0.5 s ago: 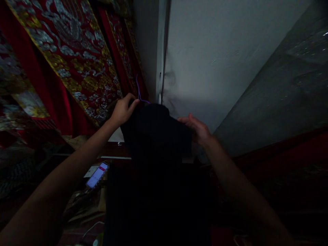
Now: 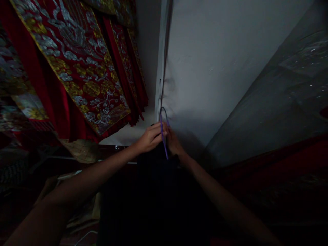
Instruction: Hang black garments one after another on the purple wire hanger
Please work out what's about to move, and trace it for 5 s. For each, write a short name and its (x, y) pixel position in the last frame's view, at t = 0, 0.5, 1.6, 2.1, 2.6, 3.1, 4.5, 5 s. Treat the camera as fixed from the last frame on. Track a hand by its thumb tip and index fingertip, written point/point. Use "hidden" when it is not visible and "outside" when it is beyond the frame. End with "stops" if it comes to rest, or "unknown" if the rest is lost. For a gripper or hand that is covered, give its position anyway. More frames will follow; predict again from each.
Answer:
black short-sleeved dress: (158, 171) (160, 146) (146, 148) (150, 150) (150, 149) (155, 149) (155, 144) (159, 164)
purple wire hanger: (164, 135) (177, 105) (161, 107) stops
left hand: (166, 133)/(167, 139) (144, 117)/(148, 115) (146, 159)/(146, 160) (153, 166)/(154, 166) (152, 164)/(152, 164) (145, 167)/(143, 164) (113, 114)/(115, 118) (150, 139)/(150, 142)
right hand: (159, 148)/(161, 127) (179, 128)/(191, 108) (153, 160)/(152, 169) (155, 163)/(154, 165) (153, 165)/(151, 168) (155, 169)/(153, 174) (161, 144)/(160, 149) (162, 155)/(164, 150)

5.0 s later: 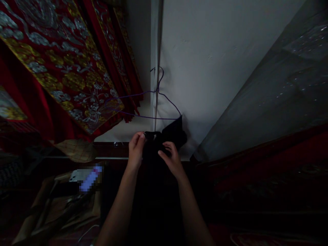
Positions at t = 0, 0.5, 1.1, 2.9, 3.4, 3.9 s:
black short-sleeved dress: (156, 161) (161, 162) (158, 154) (159, 149) (173, 148) (140, 162)
purple wire hanger: (154, 103) (154, 103) (154, 103) (158, 100) (174, 86) (140, 129)
left hand: (145, 135)/(146, 138) (157, 157)/(160, 151) (127, 133)/(126, 133) (129, 103)/(129, 98) (145, 92)/(151, 93) (140, 131)/(138, 137)
right hand: (159, 151)/(161, 145) (165, 129)/(164, 132) (178, 114)/(182, 121) (206, 108)/(192, 113) (216, 117)/(208, 115) (180, 132)/(177, 122)

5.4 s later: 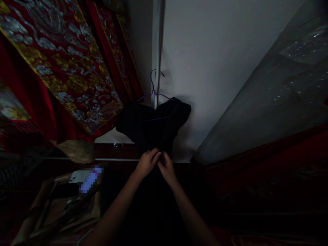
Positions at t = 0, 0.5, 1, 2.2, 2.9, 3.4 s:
left hand: (159, 154)/(160, 154) (162, 158)/(168, 154) (162, 157)/(166, 156) (157, 146)/(159, 145) (157, 112)/(158, 111) (155, 114)/(154, 116)
right hand: (158, 158)/(158, 155) (161, 164)/(163, 162) (162, 163)/(164, 165) (161, 162)/(162, 164) (166, 128)/(164, 119) (158, 114)/(157, 115)

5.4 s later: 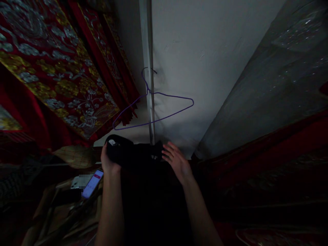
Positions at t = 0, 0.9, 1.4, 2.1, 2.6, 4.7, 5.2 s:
black short-sleeved dress: (142, 164) (162, 168) (160, 158) (153, 157) (154, 160) (161, 143) (143, 164)
purple wire hanger: (153, 105) (153, 105) (153, 105) (153, 105) (153, 105) (147, 91) (126, 138)
right hand: (174, 149)/(168, 144) (173, 137)/(170, 133) (160, 115)/(156, 109) (167, 117)/(171, 121) (170, 123)/(172, 127) (200, 90)/(181, 96) unknown

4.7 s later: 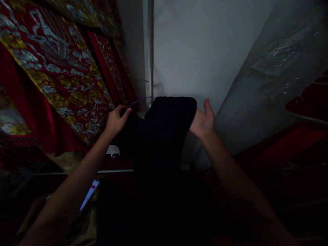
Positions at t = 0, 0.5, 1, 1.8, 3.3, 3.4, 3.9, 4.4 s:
black short-sleeved dress: (159, 150) (143, 169) (153, 149) (144, 156) (152, 157) (152, 157) (152, 158) (150, 155)
purple wire hanger: (149, 104) (131, 143) (166, 104) (150, 114) stops
left hand: (129, 109)/(129, 110) (151, 127)/(153, 126) (119, 141)/(131, 136) (143, 174)/(143, 173) (152, 180)/(153, 181) (153, 180)/(155, 181) (154, 182)/(156, 183) (150, 177)/(152, 178)

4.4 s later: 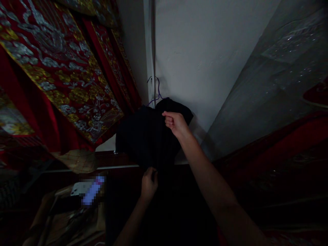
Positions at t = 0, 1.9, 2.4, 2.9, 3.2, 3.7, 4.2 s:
black short-sleeved dress: (155, 150) (155, 153) (165, 181) (165, 166) (160, 159) (163, 159) (153, 157)
left hand: (156, 172)/(158, 173) (133, 148)/(132, 151) (164, 156)/(164, 157) (154, 160)/(154, 162) (157, 156)/(156, 150) (139, 153)/(136, 148) (140, 118)/(140, 115)
right hand: (163, 119)/(164, 122) (160, 161)/(161, 165) (160, 166)/(158, 158) (167, 133)/(161, 125) (160, 121)/(157, 120) (175, 120)/(178, 127) (169, 128)/(168, 132)

